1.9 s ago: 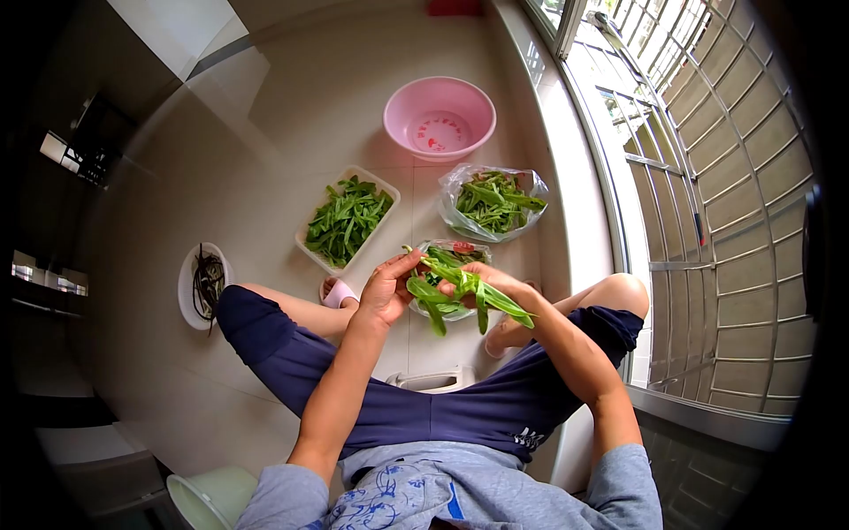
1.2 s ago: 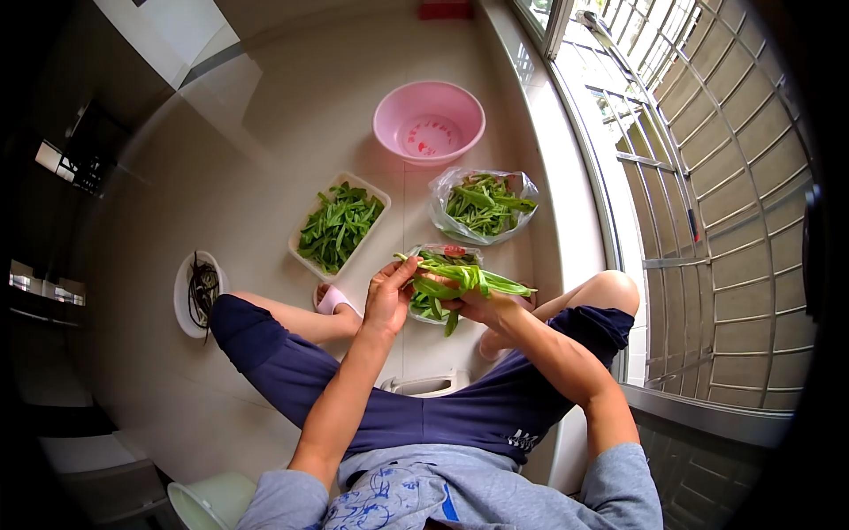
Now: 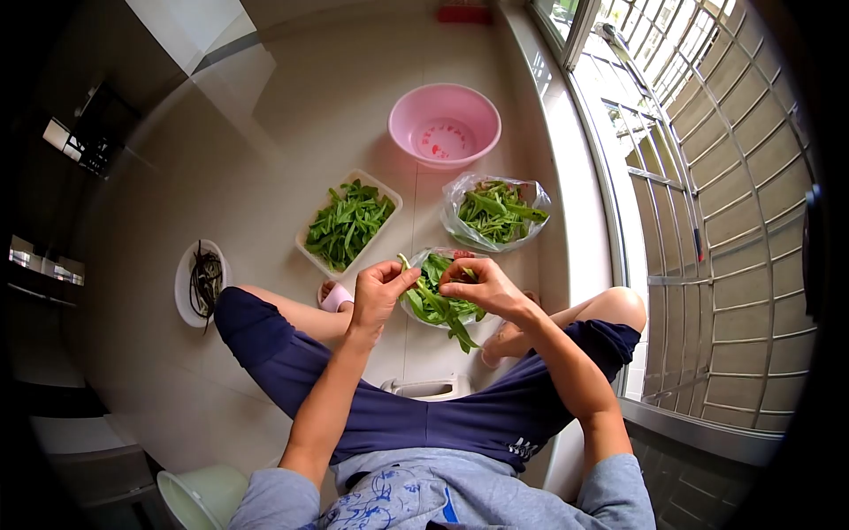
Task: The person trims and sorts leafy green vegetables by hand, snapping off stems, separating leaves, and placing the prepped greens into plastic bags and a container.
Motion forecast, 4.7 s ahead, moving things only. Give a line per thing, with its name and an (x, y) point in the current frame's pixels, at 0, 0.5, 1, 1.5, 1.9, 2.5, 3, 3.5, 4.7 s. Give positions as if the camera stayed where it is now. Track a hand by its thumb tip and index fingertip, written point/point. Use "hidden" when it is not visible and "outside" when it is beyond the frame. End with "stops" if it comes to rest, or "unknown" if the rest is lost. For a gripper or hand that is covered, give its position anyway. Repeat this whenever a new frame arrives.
leafy green stalk: (439, 298) (445, 304) (448, 306) (439, 268) (440, 277) (428, 293) (440, 298) (437, 303) (423, 286)
handful of green leaves: hidden hidden hidden hidden hidden (501, 297) (495, 321) (486, 326) (487, 313)
left hand: (416, 272)/(416, 277) (431, 274)/(426, 281) (421, 270)/(423, 272) (388, 260)/(389, 265) (375, 264)/(377, 271) (391, 265)/(392, 270) (428, 275)/(428, 275) (438, 283)/(439, 285) (414, 258)/(414, 263)
right hand: (444, 289)/(445, 286) (445, 296)/(444, 293) (453, 284)/(447, 286) (505, 234)/(494, 235) (542, 212)/(534, 203) (486, 242)/(481, 250) (444, 295)/(445, 289) (445, 289)/(445, 295) (457, 283)/(454, 285)

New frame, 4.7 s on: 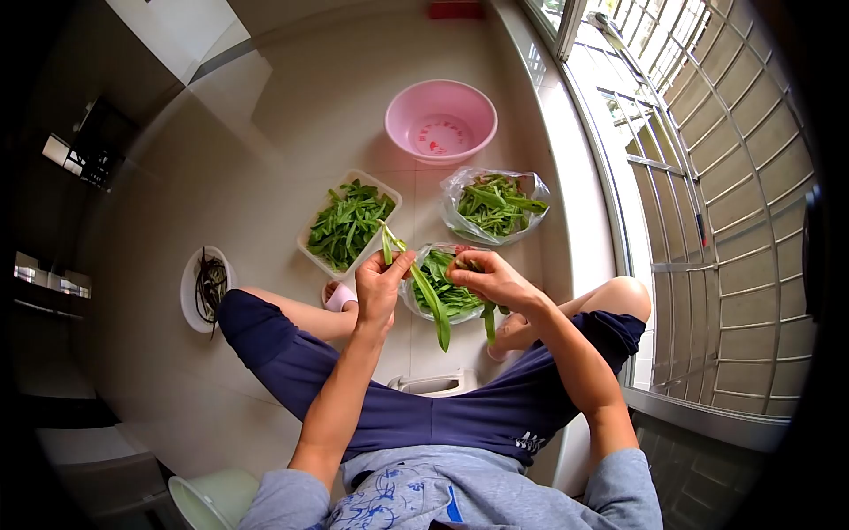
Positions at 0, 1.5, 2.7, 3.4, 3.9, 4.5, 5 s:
leafy green stalk: (421, 281) (404, 258) (471, 224) hidden hidden hidden hidden
handful of green leaves: (487, 305) (476, 293) (506, 276) (539, 232) (469, 233) hidden hidden
left hand: (411, 253)/(411, 258) (394, 252)/(396, 255) (480, 235)/(482, 234) (484, 213)/(462, 213) (328, 182)/(325, 169) (239, 188)/(240, 184) (261, 185)/(255, 177)
right hand: (455, 276)/(452, 279) (464, 258)/(463, 262) (487, 245)/(486, 248) (547, 206)/(544, 204) (471, 208)/(466, 208) (375, 192)/(376, 193) (477, 285)/(472, 283)

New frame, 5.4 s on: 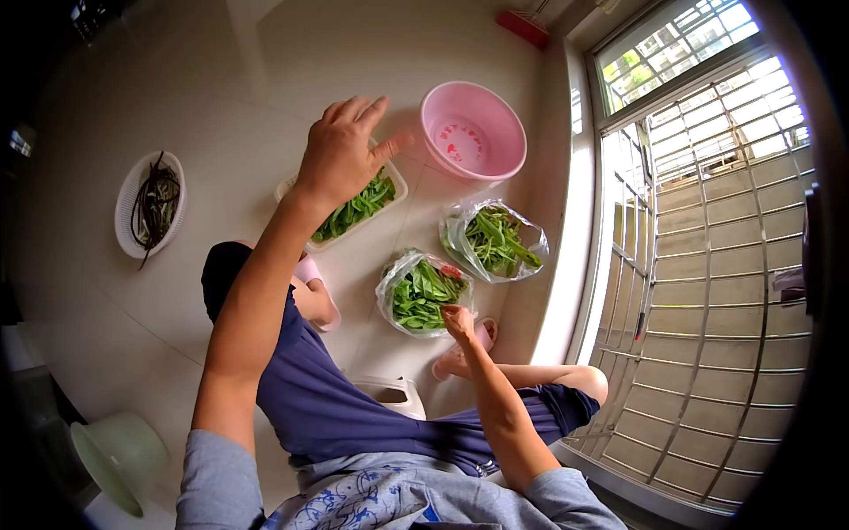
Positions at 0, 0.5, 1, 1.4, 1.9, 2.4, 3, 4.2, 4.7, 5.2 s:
small leafy green sprig: hidden hidden (450, 291) (469, 286) (515, 279) (501, 298) (492, 304) (498, 282) (496, 292) (481, 318)
left hand: (407, 143)/(380, 100) (383, 153)/(370, 99) unknown
right hand: (443, 309)/(443, 306) (433, 327)/(432, 330) (455, 294)/(447, 289) (505, 281)/(492, 277) (548, 281)/(534, 270) (535, 293)/(523, 287) (496, 315)/(490, 302) (530, 288)/(524, 285) (527, 304)/(521, 286) (500, 326)/(498, 315)

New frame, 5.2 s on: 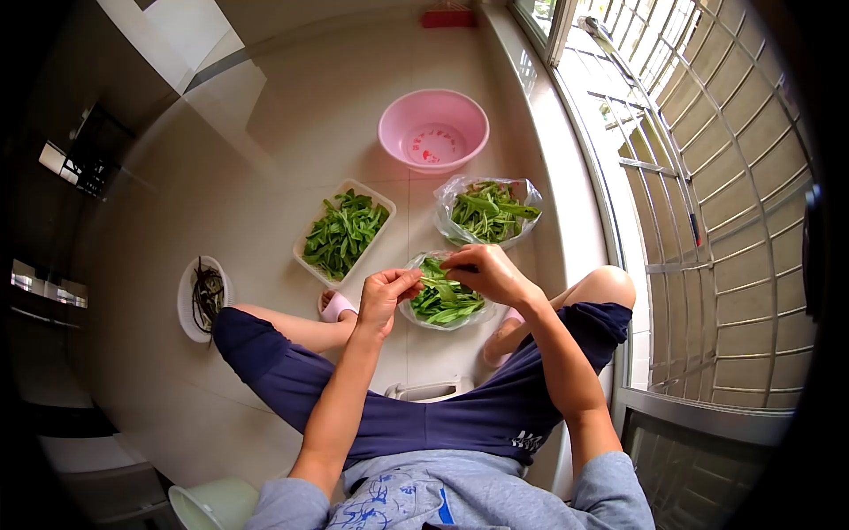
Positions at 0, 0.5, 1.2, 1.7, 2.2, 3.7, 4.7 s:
small leafy green sprig: (434, 276) (440, 279) (433, 316) (474, 258) (484, 261) hidden hidden
left hand: (415, 273)/(418, 278) (413, 279)/(419, 276) (387, 299)/(401, 300) (443, 243)/(449, 238) (468, 245)/(474, 242) (248, 194)/(251, 188) (318, 173)/(314, 170)
right hand: (454, 276)/(449, 266) (452, 261)/(451, 267) (434, 295)/(424, 306) (526, 227)/(517, 232) (489, 260)/(487, 266) (345, 212)/(342, 209) (478, 283)/(475, 277)

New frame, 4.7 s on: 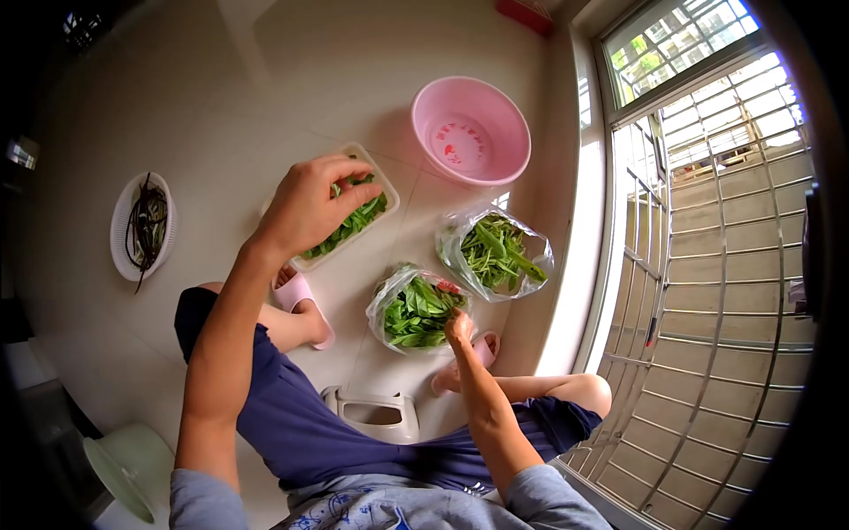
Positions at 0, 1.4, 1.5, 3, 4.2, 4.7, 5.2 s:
broad-leaved green vegetable bunch: hidden (459, 381) (455, 385) (431, 351) (445, 369) (458, 346) (444, 333)
left hand: (374, 188)/(364, 172) (494, 369)/(501, 341) (495, 375)/(500, 350) (427, 308)/(420, 302) (453, 331)/(442, 326) (446, 322)/(435, 316) (409, 313)/(404, 310)
right hand: (456, 318)/(454, 309) (514, 360)/(508, 358) (506, 360)/(503, 358) (451, 373)/(455, 362) (456, 372)/(449, 368) (460, 364)/(459, 368) (532, 379)/(534, 374)

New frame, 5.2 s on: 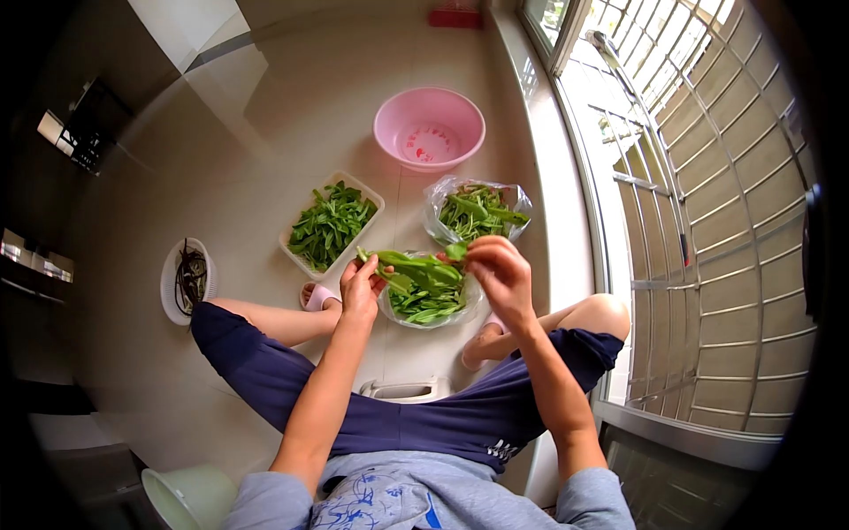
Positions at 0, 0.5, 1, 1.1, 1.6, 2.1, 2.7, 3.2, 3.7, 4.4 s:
broad-leaved green vegetable bunch: (413, 269) (408, 281) (387, 295) (380, 296) (409, 309) (436, 300) (526, 255) (445, 285) (432, 300) (430, 302)
single green leaf piece: (456, 250) (439, 266) (337, 198) (321, 194) hidden hidden hidden hidden hidden hidden
left hand: (374, 256)/(372, 257) (369, 268)/(369, 266) (350, 281)/(350, 280) (342, 280)/(342, 279) (383, 275)/(385, 273) (400, 271)/(406, 273) (463, 186)/(457, 195) (437, 239)/(436, 241) (413, 256)/(421, 251) (392, 264)/(400, 254)
right hand: (473, 264)/(472, 259) (458, 284)/(464, 259) (349, 205)/(349, 190) (340, 206)/(340, 192) (399, 286)/(400, 284) (428, 285)/(426, 282) (529, 232)/(529, 231) (443, 267)/(453, 255) (438, 279)/(435, 277) (433, 288)/(427, 285)

